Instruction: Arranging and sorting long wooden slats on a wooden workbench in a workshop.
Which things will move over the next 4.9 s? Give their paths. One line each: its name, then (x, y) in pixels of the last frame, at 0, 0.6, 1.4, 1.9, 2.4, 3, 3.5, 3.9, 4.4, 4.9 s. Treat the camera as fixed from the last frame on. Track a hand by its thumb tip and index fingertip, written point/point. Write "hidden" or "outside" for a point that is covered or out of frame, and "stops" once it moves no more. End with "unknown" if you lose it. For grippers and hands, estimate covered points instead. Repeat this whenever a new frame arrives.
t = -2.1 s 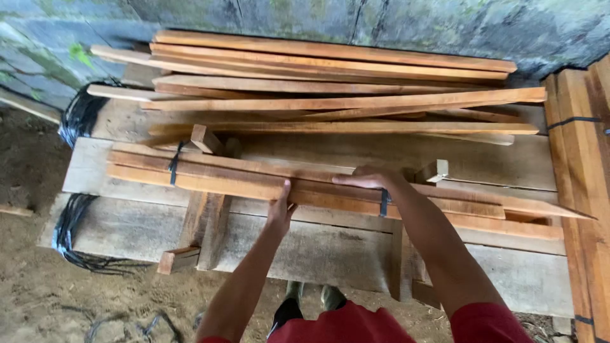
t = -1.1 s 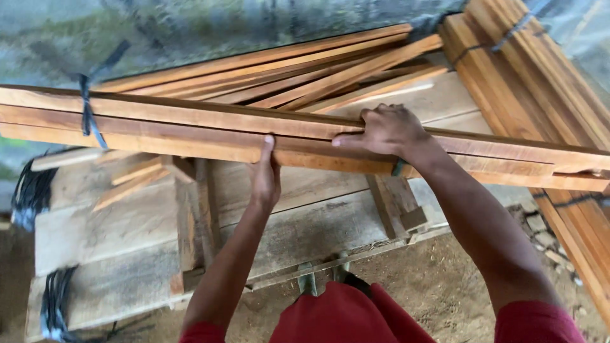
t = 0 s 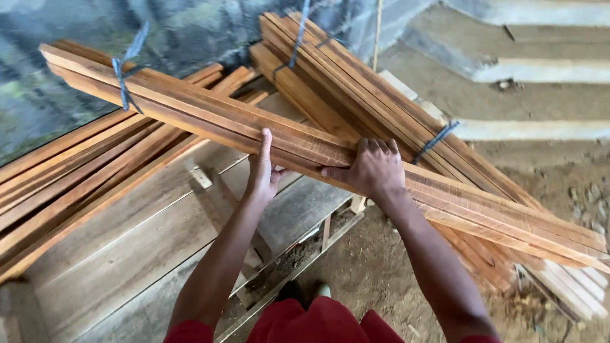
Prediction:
tied bundle of wooden slats: (319, 154) (334, 140) (345, 134) (348, 136) (353, 136) (357, 130) (359, 134) (360, 133) (360, 136) (314, 62)
left hand: (267, 122)/(260, 142) (303, 114)/(293, 124) (315, 100)/(303, 111) (331, 112)/(307, 112) (331, 115)/(320, 118) (341, 117)/(316, 100) (361, 129)/(354, 109) (353, 135)/(356, 118) (345, 147)/(358, 126) (298, 149)/(301, 122)
right hand: (323, 173)/(360, 153) (341, 155)/(371, 149) (347, 151)/(374, 141) (349, 149)/(370, 128) (358, 150)/(363, 127) (360, 147)/(387, 109) (353, 150)/(380, 119) (353, 137)/(362, 117) (358, 134)/(370, 116) (325, 138)/(337, 119)

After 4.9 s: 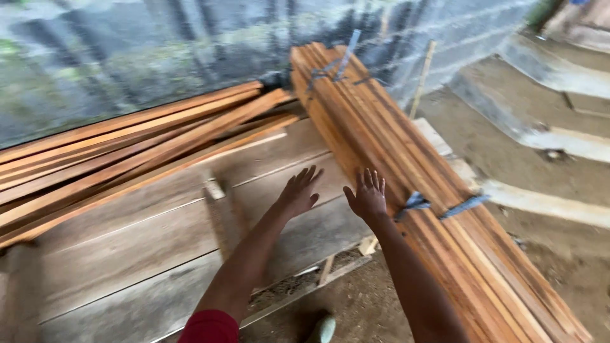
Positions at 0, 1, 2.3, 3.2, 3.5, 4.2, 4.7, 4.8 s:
left hand: (316, 195)/(323, 170) (114, 260)/(99, 238) (40, 288)/(13, 281) (21, 293)/outside (25, 287)/outside (65, 324)/(50, 308) (59, 338)/(48, 319) (58, 339)/(47, 320)
right hand: (343, 189)/(358, 173) (188, 217)/(193, 190) (243, 182)/(246, 175) (227, 187)/(226, 165) (232, 196)/(220, 168) (269, 219)/(261, 200) (270, 226)/(265, 206) (271, 227)/(262, 206)

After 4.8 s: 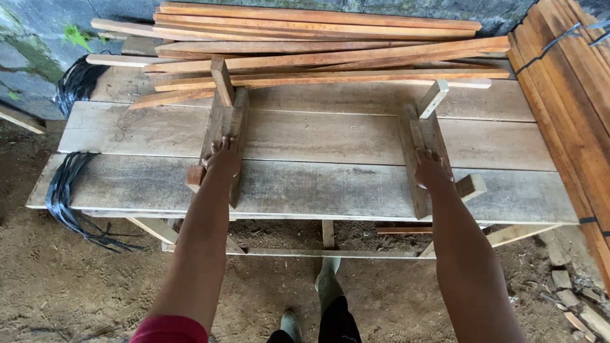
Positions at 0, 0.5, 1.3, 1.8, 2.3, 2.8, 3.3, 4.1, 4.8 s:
left hand: (237, 155)/(232, 139) (238, 157)/(235, 140) (227, 135)/(236, 121) (227, 88)/(221, 88) (233, 96)/(228, 95) (237, 95)/(230, 97) (237, 95)/(231, 97) (237, 102)/(231, 105) (258, 95)/(252, 89)
right hand: (418, 170)/(417, 150) (418, 172)/(418, 148) (413, 139)/(421, 128) (414, 104)/(416, 105) (408, 106)/(412, 109) (414, 110)/(420, 111) (411, 108)/(417, 110) (414, 114)/(421, 114) (374, 81)/(376, 61)

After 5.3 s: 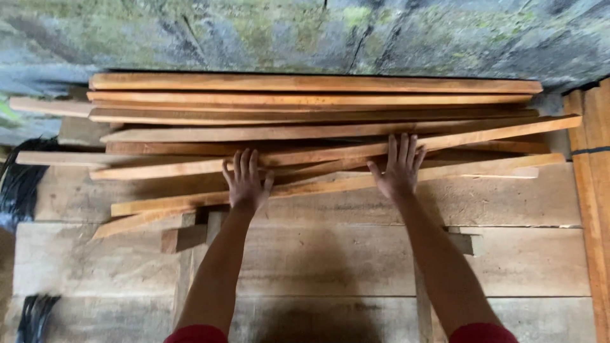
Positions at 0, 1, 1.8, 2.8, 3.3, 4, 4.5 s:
long orange wooden slat: (334, 152) (333, 139) (327, 132) stops
yellowish wooden slat: (335, 185) (331, 155) (329, 144) (329, 144) hidden hidden hidden
wide orange wooden slat: (316, 84) (316, 84) (316, 67) (294, 81) (290, 109) (298, 118) (314, 139)
thin orange wooden slat: (310, 99) (310, 99) (310, 99) (315, 82) (318, 97) (330, 104) (329, 129)
left hand: (270, 174)/(255, 151) (256, 153)/(265, 131) (275, 88)/(256, 59) (279, 88)/(258, 84) (267, 98)/(263, 91) (275, 127)/(265, 99) (265, 121)/(259, 102)
right hand: (370, 164)/(392, 136) (384, 159)/(380, 130) (377, 81)/(394, 59) (373, 88)/(393, 80) (374, 95)/(390, 97) (368, 110)/(387, 97) (372, 131)/(389, 105)

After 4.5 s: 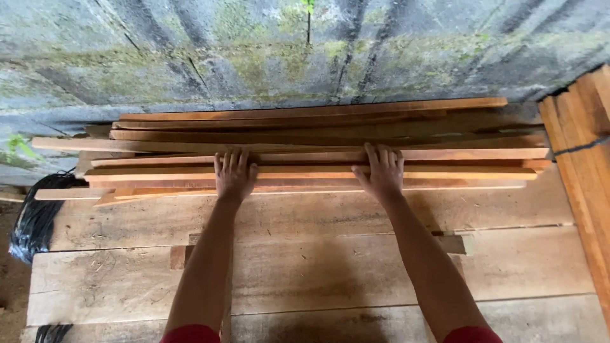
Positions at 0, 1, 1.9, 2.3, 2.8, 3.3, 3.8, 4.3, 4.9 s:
long orange wooden slat: (315, 171) (315, 171) (326, 196) (311, 208) (311, 248) (311, 278) (313, 285) (318, 274) (318, 276)
wide orange wooden slat: (300, 179) (310, 212) (311, 223) stops
thin orange wooden slat: (311, 171) (318, 200) hidden hidden hidden hidden hidden hidden hidden
left hand: (254, 165)/(247, 149) (268, 222)/(251, 202) (245, 202)/(241, 196) (230, 215)/(222, 209) (248, 288)/(223, 269) (233, 307)/(223, 296) (257, 308)/(234, 293) (264, 282)/(254, 264) (269, 281)/(255, 272)
right hand: (355, 169)/(367, 145) (355, 218)/(371, 193) (379, 207)/(388, 195) (399, 230)/(402, 220) (398, 270)/(406, 256) (393, 295)/(400, 278) (373, 304)/(385, 283) (364, 288)/(374, 268) (370, 285)/(385, 276)

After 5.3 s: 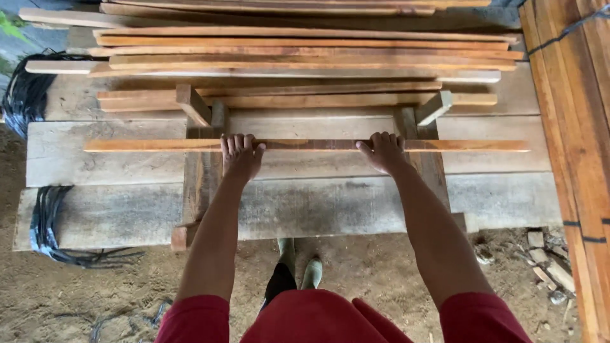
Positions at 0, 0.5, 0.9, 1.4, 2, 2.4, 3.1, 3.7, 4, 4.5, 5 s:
long orange wooden slat: (309, 145) (315, 179) (322, 207) (325, 217) (331, 217) stops
left hand: (263, 146)/(250, 141) (262, 178)/(248, 171) (266, 202)/(252, 195) (267, 211)/(254, 205) (268, 212)/(265, 209) (240, 185)/(236, 182) (235, 187)/(215, 168) (235, 189)/(215, 169) (239, 181)/(218, 165) (274, 205)/(263, 208) (280, 205)/(264, 198)
right hand: (358, 144)/(373, 145) (359, 175)/(374, 172) (364, 200)/(379, 196) (364, 210)/(380, 206) (384, 207)/(388, 208) (409, 191)/(418, 180) (416, 180)/(442, 160) (418, 178)/(444, 159) (416, 177)/(441, 157) (373, 207)/(385, 207) (372, 211)/(383, 205)

